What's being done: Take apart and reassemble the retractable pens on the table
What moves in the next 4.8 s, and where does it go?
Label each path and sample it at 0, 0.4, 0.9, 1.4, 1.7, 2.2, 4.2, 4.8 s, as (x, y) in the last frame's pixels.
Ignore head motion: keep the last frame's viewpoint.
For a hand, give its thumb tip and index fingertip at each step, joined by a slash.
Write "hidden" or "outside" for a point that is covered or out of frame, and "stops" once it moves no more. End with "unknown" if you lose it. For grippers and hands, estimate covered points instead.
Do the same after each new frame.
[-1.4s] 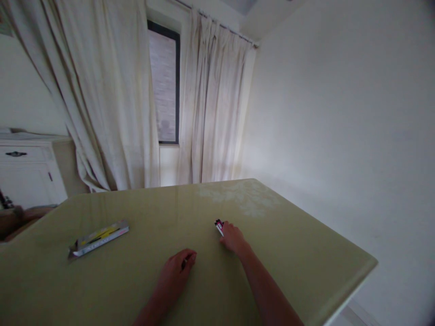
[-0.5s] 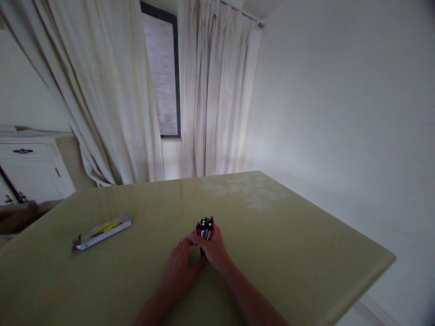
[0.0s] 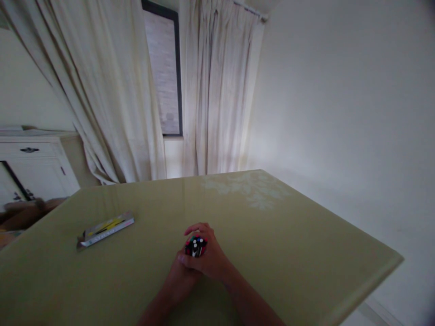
bunch of colored retractable pens: (196, 247) (195, 251) (193, 258) (191, 258) (188, 260) (189, 262) (128, 244) (117, 254)
white pen barrel with black clip: hidden hidden hidden hidden hidden hidden (138, 244) (156, 247)
left hand: (204, 260)/(208, 244) (204, 258)/(202, 247) (200, 261)/(195, 249) (205, 256)/(196, 260) (202, 255)/(191, 264) (201, 256)/(193, 264) (142, 240)/(126, 226) (157, 247)/(157, 250)
right hand: (180, 261)/(186, 247) (189, 250)/(192, 225) (181, 270)/(176, 240) (214, 219)/(205, 217) (211, 219)/(208, 223) (210, 220)/(208, 225) (229, 210)/(232, 216) (231, 208)/(231, 216)

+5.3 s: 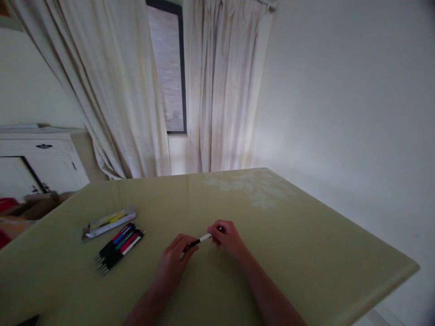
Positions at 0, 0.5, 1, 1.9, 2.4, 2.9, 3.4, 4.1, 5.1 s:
white pen barrel with black clip: (207, 236) (204, 241) (203, 242) (203, 242) (203, 241) (204, 240) (203, 240) (203, 240) (222, 224)
black pen grip section: (192, 244) (193, 244) (195, 245) (193, 247) (195, 245) (191, 246) (193, 245) (192, 244) (186, 238)
left hand: (199, 244)/(199, 243) (191, 243)/(192, 246) (193, 243)/(192, 248) (192, 244)/(192, 252) (193, 243)/(195, 250) (193, 245)/(194, 249) (194, 245)/(195, 250) (191, 243)/(191, 253) (186, 240)/(191, 238)
right hand: (207, 229)/(210, 236) (205, 239)/(205, 247) (204, 239)/(204, 246) (204, 240)/(204, 244) (204, 241)/(203, 241) (204, 239)/(203, 239) (204, 239)/(203, 239) (205, 240)/(203, 239) (221, 226)/(223, 225)

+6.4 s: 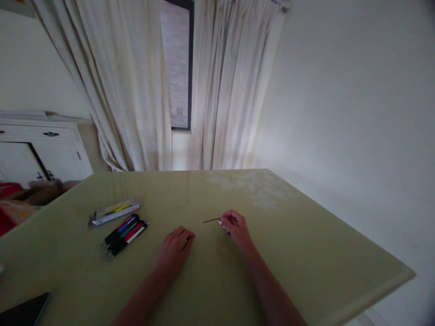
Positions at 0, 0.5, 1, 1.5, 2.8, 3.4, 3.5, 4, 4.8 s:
black pen grip section: (188, 238) (185, 240) (186, 238) (189, 238) (184, 235) (212, 226) stops
thin ink refill: (212, 220) (205, 230) hidden hidden hidden (201, 236) stops
left hand: (193, 236)/(194, 239) (189, 236)/(191, 238) (190, 236)/(192, 240) (191, 237)/(193, 238) (194, 234)/(187, 227) (191, 231)/(193, 230) (190, 230)/(193, 232) (191, 235)/(177, 251) (193, 236)/(178, 254)
right hand: (220, 219)/(221, 221) (210, 220)/(215, 222) (200, 227)/(200, 227) (195, 237)/(195, 238) (191, 236)/(192, 235) (219, 230)/(216, 229) (219, 230)/(216, 229) (229, 208)/(229, 216) (228, 209)/(228, 216)

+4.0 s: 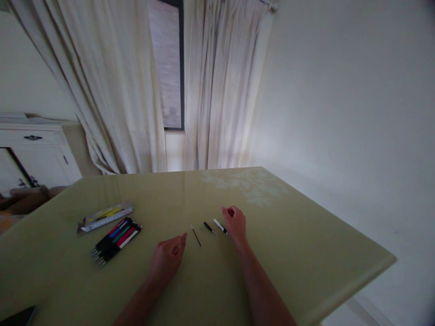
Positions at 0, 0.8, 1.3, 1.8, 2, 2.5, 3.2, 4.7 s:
black pen grip section: (208, 227) (208, 227) (208, 227) (208, 227) (208, 227) hidden hidden (200, 236)
thin ink refill: (196, 235) (196, 235) (196, 235) (196, 235) (196, 235) (187, 234) (191, 231) (201, 209)
left hand: (186, 236)/(172, 253) (188, 237)/(173, 256) (182, 237)/(183, 247) (185, 240)/(194, 240) (191, 244)/(203, 237) (185, 236)/(189, 238) (185, 235)/(193, 230) (189, 243)/(200, 234)
right hand: (224, 207)/(225, 215) (223, 208)/(223, 214) (223, 209)/(223, 215) (206, 223)/(206, 224) (203, 228)/(203, 229) (198, 231)/(197, 231) (194, 231)/(194, 231) (205, 216)/(204, 218)

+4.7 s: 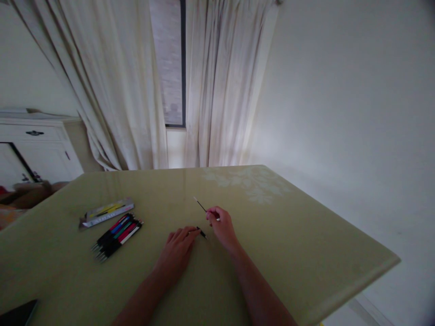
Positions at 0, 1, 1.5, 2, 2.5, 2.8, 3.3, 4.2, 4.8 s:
white pen barrel with black clip: hidden hidden hidden hidden hidden (220, 222) (211, 213) (204, 223) (202, 225)
black pen grip section: (201, 233) (192, 226) (192, 226) (192, 227) (191, 226) (189, 225) (188, 227) stops
thin ink refill: (202, 206) (202, 205) (204, 207) (201, 210) (196, 219) (193, 217) (197, 217) hidden hidden
left hand: (190, 240)/(201, 231) (188, 227)/(186, 229) (189, 228)/(186, 233) (192, 232)/(190, 227) (190, 231)/(192, 227) (189, 230)/(190, 226) stops
right hand: (207, 213)/(205, 215) (200, 214)/(201, 216) (200, 214)/(202, 217) (197, 218)/(199, 219) (198, 220)/(197, 218) (219, 216)/(220, 215) (207, 214)/(209, 214) (199, 226)/(200, 224) (200, 222)/(200, 230)

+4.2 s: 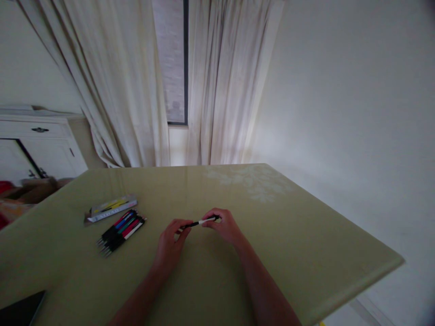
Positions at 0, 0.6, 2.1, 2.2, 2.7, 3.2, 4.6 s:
right hand: (202, 223)/(203, 221) (202, 219)/(202, 227) (201, 216)/(203, 229) (201, 215)/(204, 230) (202, 215)/(204, 228) (201, 216)/(203, 227) (202, 215)/(203, 223)

